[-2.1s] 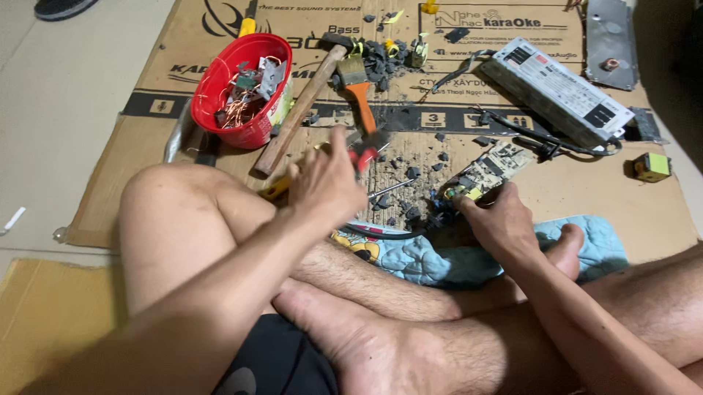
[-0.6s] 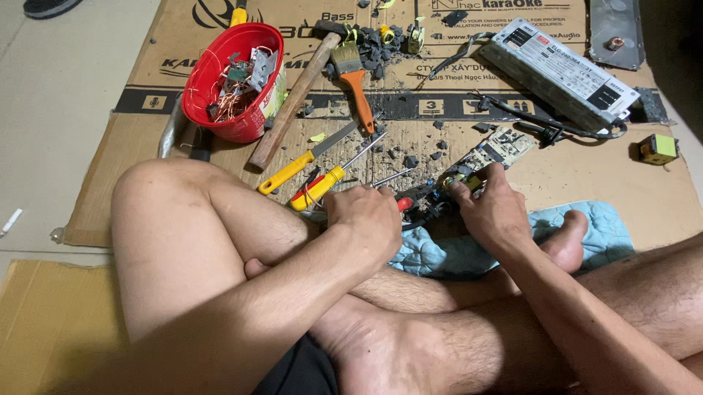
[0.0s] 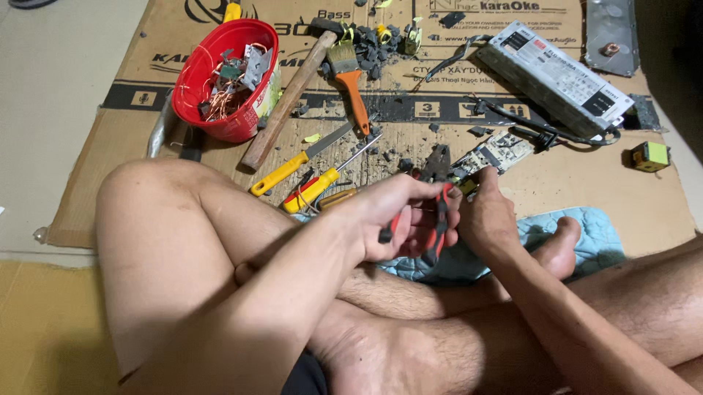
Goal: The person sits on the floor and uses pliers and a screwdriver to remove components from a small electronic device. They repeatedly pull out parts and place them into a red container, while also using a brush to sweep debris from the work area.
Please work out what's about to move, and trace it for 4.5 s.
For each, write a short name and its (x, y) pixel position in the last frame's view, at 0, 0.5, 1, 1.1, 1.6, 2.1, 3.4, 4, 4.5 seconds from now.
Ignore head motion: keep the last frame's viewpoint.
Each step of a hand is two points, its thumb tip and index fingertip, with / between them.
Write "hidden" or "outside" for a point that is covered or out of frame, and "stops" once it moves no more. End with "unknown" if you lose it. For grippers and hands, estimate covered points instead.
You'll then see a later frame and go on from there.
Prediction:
red and black pliers: (433, 197) (410, 200) (397, 212) (395, 204) (351, 136) stops
circuit board with cable: (489, 159) (485, 159) (485, 159) (485, 159) (485, 159) (485, 159) (485, 159) (476, 159) (457, 144)
yellow and red screwdriver: (330, 177) (330, 177) (330, 177) (330, 177) (330, 177) (330, 177) (330, 177) (336, 172) (341, 168)
amber-handled screwdriver: (349, 195) (349, 195) (349, 195) (349, 195) (349, 195) (349, 195) (349, 195) (364, 182) hidden
small electronic component: hidden (447, 176) (448, 180) (454, 177) (422, 187) (418, 192) hidden hidden hidden
left hand: (445, 188)/(455, 207) (412, 224)/(404, 229) (406, 228)/(392, 229) (398, 218)/(392, 221) (407, 181)/(418, 174) (409, 187)/(413, 186) (309, 116)/(319, 124) (353, 203)/(359, 187) (347, 173)/(340, 162)
right hand: (450, 188)/(471, 184) (454, 171)/(446, 163) (448, 184)/(444, 178) (462, 180)/(460, 173) (432, 188)/(427, 189) (426, 192)/(416, 191) (424, 157)/(420, 158) (449, 186)/(471, 171) (444, 194)/(454, 161)

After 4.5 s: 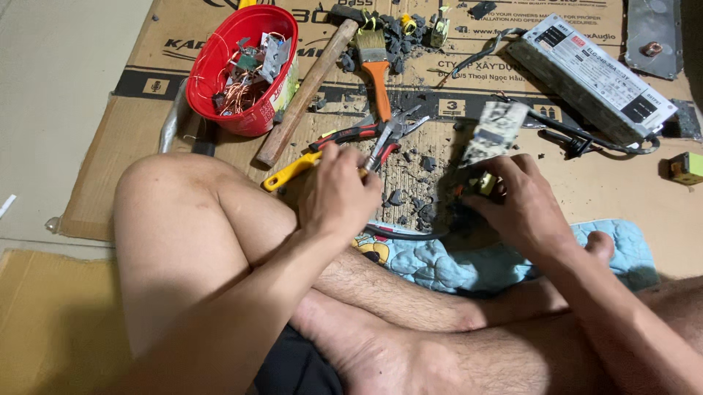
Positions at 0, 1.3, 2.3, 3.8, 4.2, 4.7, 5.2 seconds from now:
red and black pliers: (371, 135) (336, 115) hidden (313, 88) stops
circuit board with cable: (489, 151) (538, 136) (535, 137) (590, 126) (585, 130) (581, 135) (553, 131)
orange-handled paintbrush: (376, 68) (392, 56) (389, 42) (552, 107) (545, 89) (473, 41) outside
left hand: (369, 177)/(362, 164) (334, 156)/(323, 129) (356, 101)/(361, 68) (519, 126)/(520, 125) (510, 111)/(512, 121) (445, 95)/(438, 100) (399, 40)/(409, 28)
right hand: (468, 201)/(480, 167) (515, 186)/(543, 160) (556, 156)/(574, 164) (546, 181)/(601, 174) (546, 182)/(591, 179) (544, 185)/(584, 185) (528, 191)/(563, 182)

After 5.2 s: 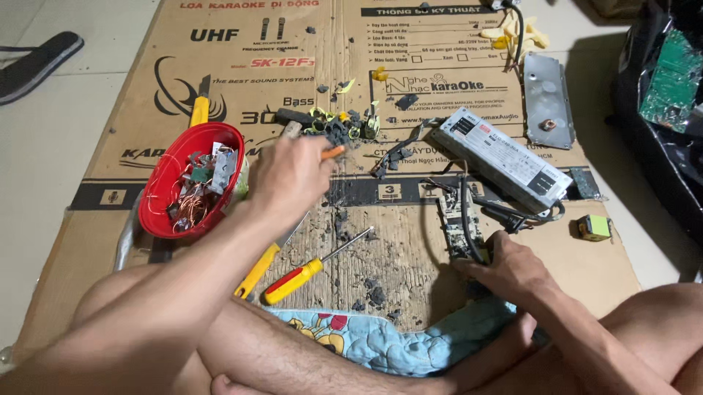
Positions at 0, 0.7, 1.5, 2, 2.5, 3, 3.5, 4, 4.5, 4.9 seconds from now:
circuit board with cable: (461, 230) (460, 224) (460, 221) (458, 224) (457, 226) (444, 238) stops
orange-handled paintbrush: (334, 151) (365, 144) (395, 184) (362, 190) (334, 171) (286, 228) (327, 262) (341, 227) (314, 173) (330, 162)
yellow and red screwdriver: (312, 267) (312, 267) (312, 267) (312, 267) (312, 267) (304, 274) (471, 186) (463, 200) stops
left hand: (322, 171)/(331, 158) (362, 141)/(370, 137) (382, 178)/(384, 171) (351, 188)/(351, 194) (319, 170)/(323, 174) (241, 206)/(247, 219) (315, 240)/(316, 240) (324, 233)/(340, 227) (303, 190)/(308, 167) (320, 174)/(331, 157)
right hand: (461, 269)/(491, 254) (451, 265)/(487, 250) (452, 264)/(486, 250) (454, 264)/(486, 250) (453, 267)/(487, 254) (303, 314)/(298, 265) (460, 203)/(475, 183) (463, 216)/(471, 211) (464, 223)/(470, 215) (465, 223)/(472, 221)

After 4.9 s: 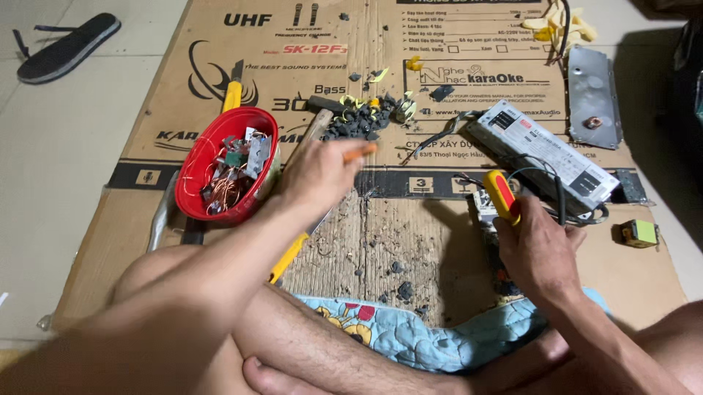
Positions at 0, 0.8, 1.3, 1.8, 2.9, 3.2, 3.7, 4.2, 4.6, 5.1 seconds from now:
circuit board with cable: (489, 228) (489, 228) (489, 228) (489, 228) (436, 228) (414, 250) (417, 249) (434, 249) stops
orange-handled paintbrush: (365, 150) (375, 250) (371, 227) (329, 141) stops
yellow and red screwdriver: (504, 202) (499, 202) (481, 209) (420, 277) (339, 258) (335, 260) (337, 259) (339, 258) (344, 267) (344, 267)
left hand: (360, 161)/(371, 145) (368, 241)/(375, 237) (366, 219)/(368, 209) (390, 293)/(383, 283) (337, 281)/(330, 255) (331, 290)/(327, 258) (338, 283)/(326, 256) (333, 288)/(328, 258) (322, 261)/(312, 240) (303, 245)/(300, 228)
right hand: (505, 221)/(512, 218) (498, 221)/(508, 217) (479, 224)/(489, 225) (406, 286)/(404, 278) (463, 272)/(477, 235) (456, 271)/(465, 241) (450, 257)/(463, 239) (450, 268)/(458, 270) (439, 258)/(441, 245) (436, 252)/(442, 249)

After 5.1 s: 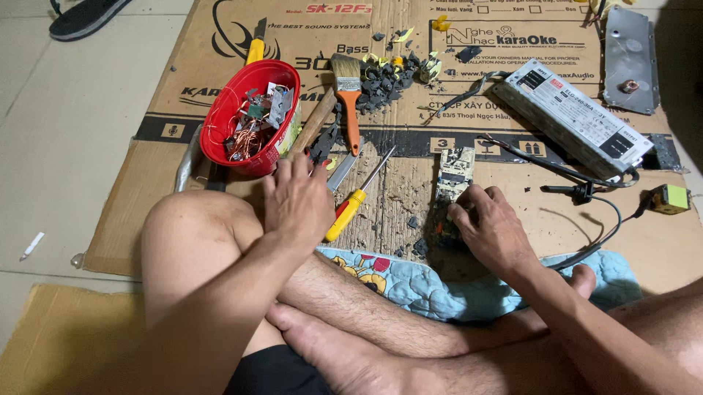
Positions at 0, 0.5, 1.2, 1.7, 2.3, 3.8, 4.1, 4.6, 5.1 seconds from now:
red and black pliers: (319, 151) (317, 155) (345, 167) stops
circuit board with cable: (453, 191) (446, 200) (445, 199) (445, 201) (446, 203) (447, 206) (447, 202) (449, 202) (466, 212)
amber-handled screwdriver: hidden hidden hidden (344, 195) (436, 233) (436, 242) (437, 240) (438, 237) hidden
yellow-handled knife: (333, 182) (342, 192) (342, 197) stops
left hand: (323, 191)/(319, 176) (336, 199)/(338, 200) (319, 199)/(314, 190) (345, 211)/(343, 211) (439, 243)/(441, 250) (423, 263)/(430, 258) (438, 277)/(431, 268) (433, 270)/(430, 260) (455, 253)/(449, 269)
right hand: (454, 207)/(460, 206) (454, 220)/(463, 213) (451, 219)/(461, 213) (444, 235)/(456, 212) (444, 235)/(462, 215) (450, 236)/(464, 214) (453, 236)/(460, 217) (451, 235)/(462, 216) (450, 239)/(471, 227)

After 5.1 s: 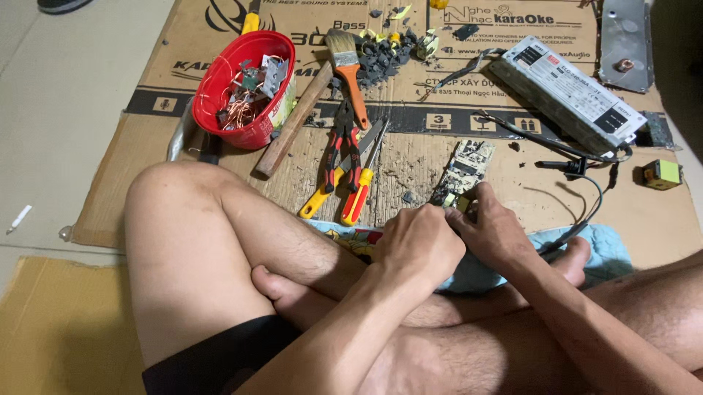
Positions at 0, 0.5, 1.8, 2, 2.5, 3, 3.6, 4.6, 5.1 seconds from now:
amber-handled screwdriver: hidden hidden hidden hidden hidden (426, 200) (390, 213) (418, 203) (435, 198)
left hand: (449, 213)/(443, 234) (454, 208)/(449, 221) (449, 220)/(442, 245) (443, 224)/(439, 234) (431, 232)/(433, 230) (419, 223)/(428, 214) (391, 215)/(398, 204) (437, 202)/(432, 203) (438, 210)/(453, 216)
right hand: (445, 209)/(467, 199) (459, 219)/(466, 200) (455, 213)/(466, 197) (449, 210)/(466, 197) (444, 210)/(468, 197) (445, 209)/(468, 198) (437, 182)/(437, 173) (442, 207)/(466, 197) (452, 209)/(469, 196)

